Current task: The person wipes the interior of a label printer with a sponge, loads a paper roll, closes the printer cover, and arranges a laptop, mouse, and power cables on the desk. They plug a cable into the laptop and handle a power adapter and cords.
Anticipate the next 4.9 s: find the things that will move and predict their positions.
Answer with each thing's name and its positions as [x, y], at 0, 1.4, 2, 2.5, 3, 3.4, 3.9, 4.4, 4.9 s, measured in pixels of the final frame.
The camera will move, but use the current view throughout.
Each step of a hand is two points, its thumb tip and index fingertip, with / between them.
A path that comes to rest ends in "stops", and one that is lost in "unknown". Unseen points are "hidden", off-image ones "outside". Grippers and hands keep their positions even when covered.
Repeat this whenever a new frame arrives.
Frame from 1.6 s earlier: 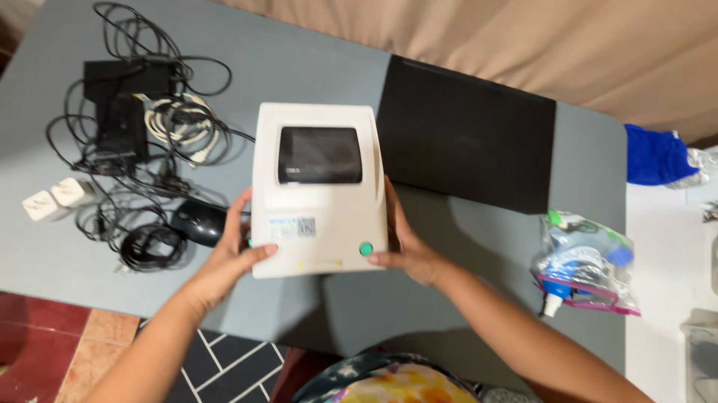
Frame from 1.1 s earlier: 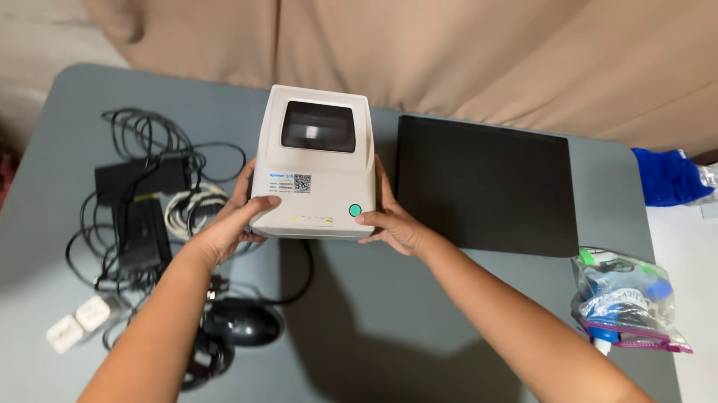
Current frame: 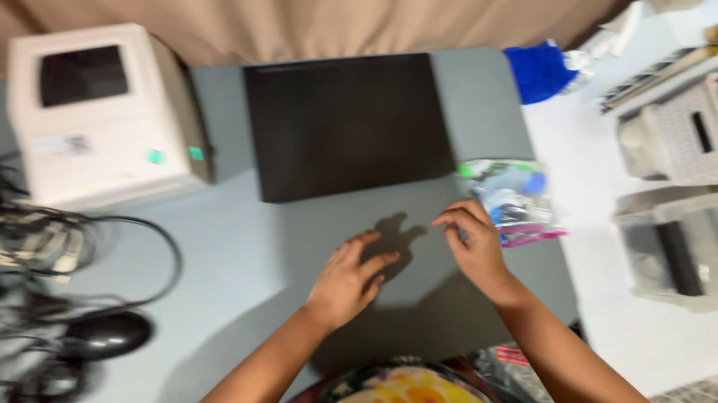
clear zip bag with pink seal: [510, 201] [488, 243] [447, 248] [450, 257] [429, 270] [419, 258] [424, 266] [377, 269] [445, 264]
blue bottle with white cap: hidden [491, 252] [451, 247] [431, 269] [414, 277] [412, 267] [425, 274] [441, 273] [458, 272]
left hand: [380, 281]/[394, 254] [474, 261]/[485, 233] [401, 262]/[416, 239] [385, 273]/[404, 250] [390, 278]/[402, 262] [387, 277]/[394, 251] [374, 276]/[387, 254] [472, 273]/[468, 253] [461, 265]/[455, 255]
right hand: [450, 226]/[437, 221] [507, 243]/[497, 234] [499, 228]/[480, 218] [508, 228]/[497, 224] [457, 268]/[443, 254] [419, 282]/[412, 260] [484, 228]/[461, 218] [459, 255]/[457, 250] [477, 252]/[472, 246]

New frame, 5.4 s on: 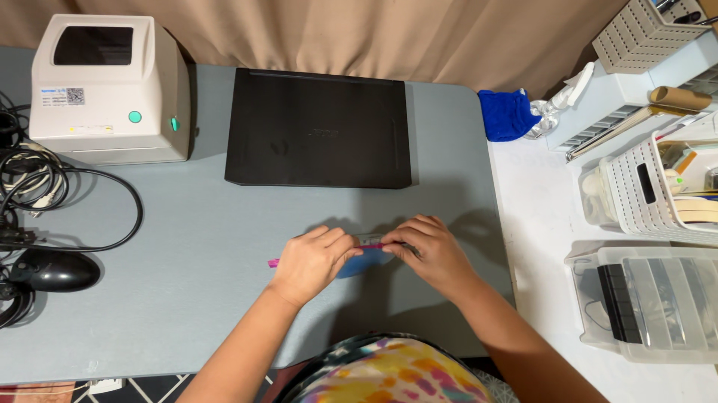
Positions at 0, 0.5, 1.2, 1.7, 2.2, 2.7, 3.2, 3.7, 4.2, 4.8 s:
clear zip bag with pink seal: [363, 253] [364, 256] [363, 263] [372, 251] [376, 257] [376, 264] [379, 258] [367, 255] [360, 252] [361, 261]
left hand: [360, 253]/[349, 250] [359, 255]/[352, 251] [355, 261]/[350, 259] [373, 252]/[374, 248] [375, 252]/[380, 249] [382, 258]/[380, 247] [383, 261]/[380, 253] [361, 265]/[355, 256] [352, 266]/[349, 262] [352, 265]/[351, 262]
right hand: [382, 252]/[384, 240] [383, 253]/[384, 241] [395, 256]/[395, 246] [400, 248]/[403, 239] [400, 252]/[401, 247] [392, 259]/[395, 250] [404, 257]/[405, 252] [408, 249]/[408, 244] [372, 262]/[376, 252] [373, 265]/[375, 258]

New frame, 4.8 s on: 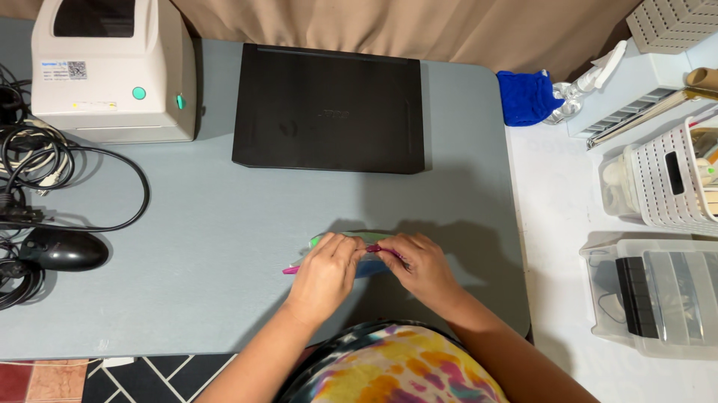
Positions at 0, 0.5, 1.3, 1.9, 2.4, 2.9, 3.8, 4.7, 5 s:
clear zip bag with pink seal: [368, 251] [372, 253] [374, 253] [373, 255] [370, 252] [366, 250] [368, 249] [374, 244] [381, 243]
blue bottle with white cap: [371, 266] [377, 267] [381, 269] [376, 269] [379, 266] hidden hidden hidden [388, 257]
left hand: [358, 255]/[358, 252] [362, 255]/[359, 250] [368, 257]/[371, 251] [370, 255]/[367, 252] [367, 257]/[359, 258] [374, 271]/[372, 272] [364, 267]/[360, 264] [382, 267]/[375, 250] [371, 263]/[365, 253]
right hand: [380, 255]/[382, 248] [382, 256]/[388, 248] [386, 258]/[384, 247] [384, 257]/[386, 248] [384, 258]/[383, 247] [383, 268]/[381, 260] [379, 265]/[384, 254] [393, 254]/[391, 244] [402, 249]/[407, 243]

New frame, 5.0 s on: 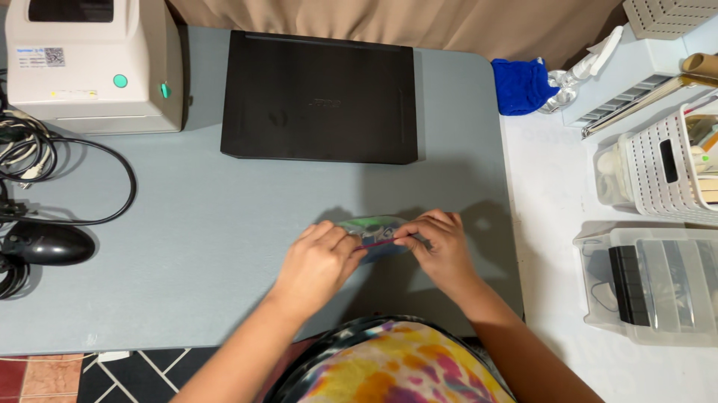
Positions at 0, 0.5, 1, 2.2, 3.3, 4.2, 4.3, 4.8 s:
clear zip bag with pink seal: [375, 236] [394, 230] [434, 215] outside hidden hidden hidden hidden
blue bottle with white cap: [381, 250] [406, 237] [439, 230] hidden hidden hidden hidden hidden
coiled black power cable: [11, 275] [11, 275] [11, 275] [11, 275] [11, 275] [33, 273] [39, 270] [30, 280]
left hand: [364, 256]/[357, 246] [359, 238]/[349, 231] [427, 229]/[424, 206] [630, 181]/[707, 180] [213, 258]/[200, 209] [23, 284]/outside [25, 280]/[0, 258] [7, 287]/[2, 265]
right hand: [396, 242]/[401, 236] [426, 223]/[432, 220] [436, 222]/[439, 215] outside [261, 228]/[242, 203] [135, 264]/[104, 251] [111, 268]/[82, 249] [80, 264]/[63, 226]

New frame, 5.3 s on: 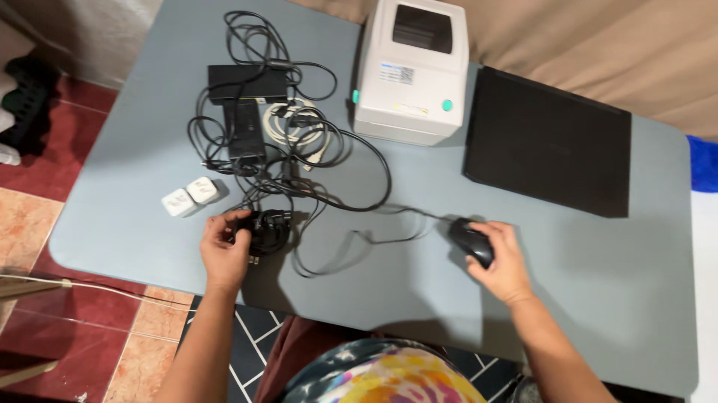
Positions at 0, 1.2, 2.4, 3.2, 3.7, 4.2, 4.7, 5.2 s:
black laptop: [549, 141] [549, 141] [549, 141] [549, 141] [529, 158] [522, 170] [513, 185] [563, 179]
black wired mouse: [472, 242] [486, 256] [579, 260] [656, 285] [660, 291] [660, 291] [660, 291] [669, 283]
left hand: [244, 231]/[246, 214] [304, 211]/[304, 200] [649, 189]/[658, 132] [508, 202]/[514, 203] [436, 157]/[429, 151] [441, 172]/[426, 171] [435, 186]/[421, 184] [488, 194]/[488, 177]
right hand: [470, 261]/[474, 227] [638, 200]/[632, 223] [554, 271]/[582, 241] [631, 290]/[657, 271] [587, 199]/[600, 195] [581, 211]/[588, 219] [579, 236]/[582, 241] [670, 285]/[705, 270]

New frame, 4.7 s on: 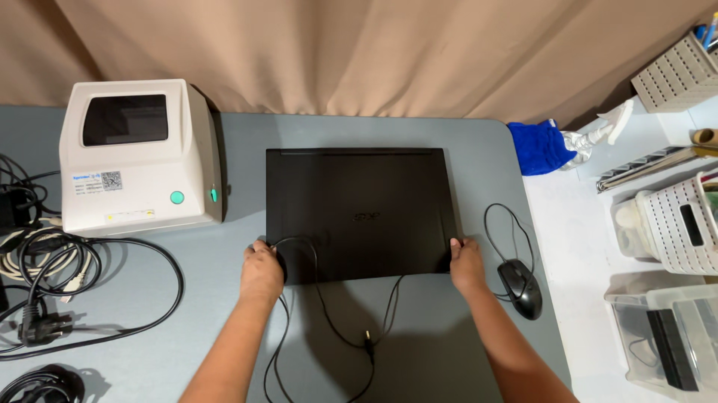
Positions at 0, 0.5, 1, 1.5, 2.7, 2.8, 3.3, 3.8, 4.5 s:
black wired mouse: [521, 289] [533, 273] [515, 281] [470, 303] [533, 300] stops
left hand: [273, 248]/[262, 248] [301, 256]/[302, 234] [417, 300]/[408, 253] [432, 257]/[445, 262] [313, 206]/[318, 220] [326, 210]/[327, 223] [346, 213]/[352, 235] [304, 245]/[301, 243] [347, 326]/[342, 312]
right hand: [454, 239]/[463, 240] [532, 277]/[555, 253] [505, 286]/[511, 245] [479, 287]/[464, 245] [499, 257]/[515, 236] [466, 251]/[475, 225] [390, 293]/[380, 285] [511, 258]/[502, 260] [466, 287]/[468, 259]

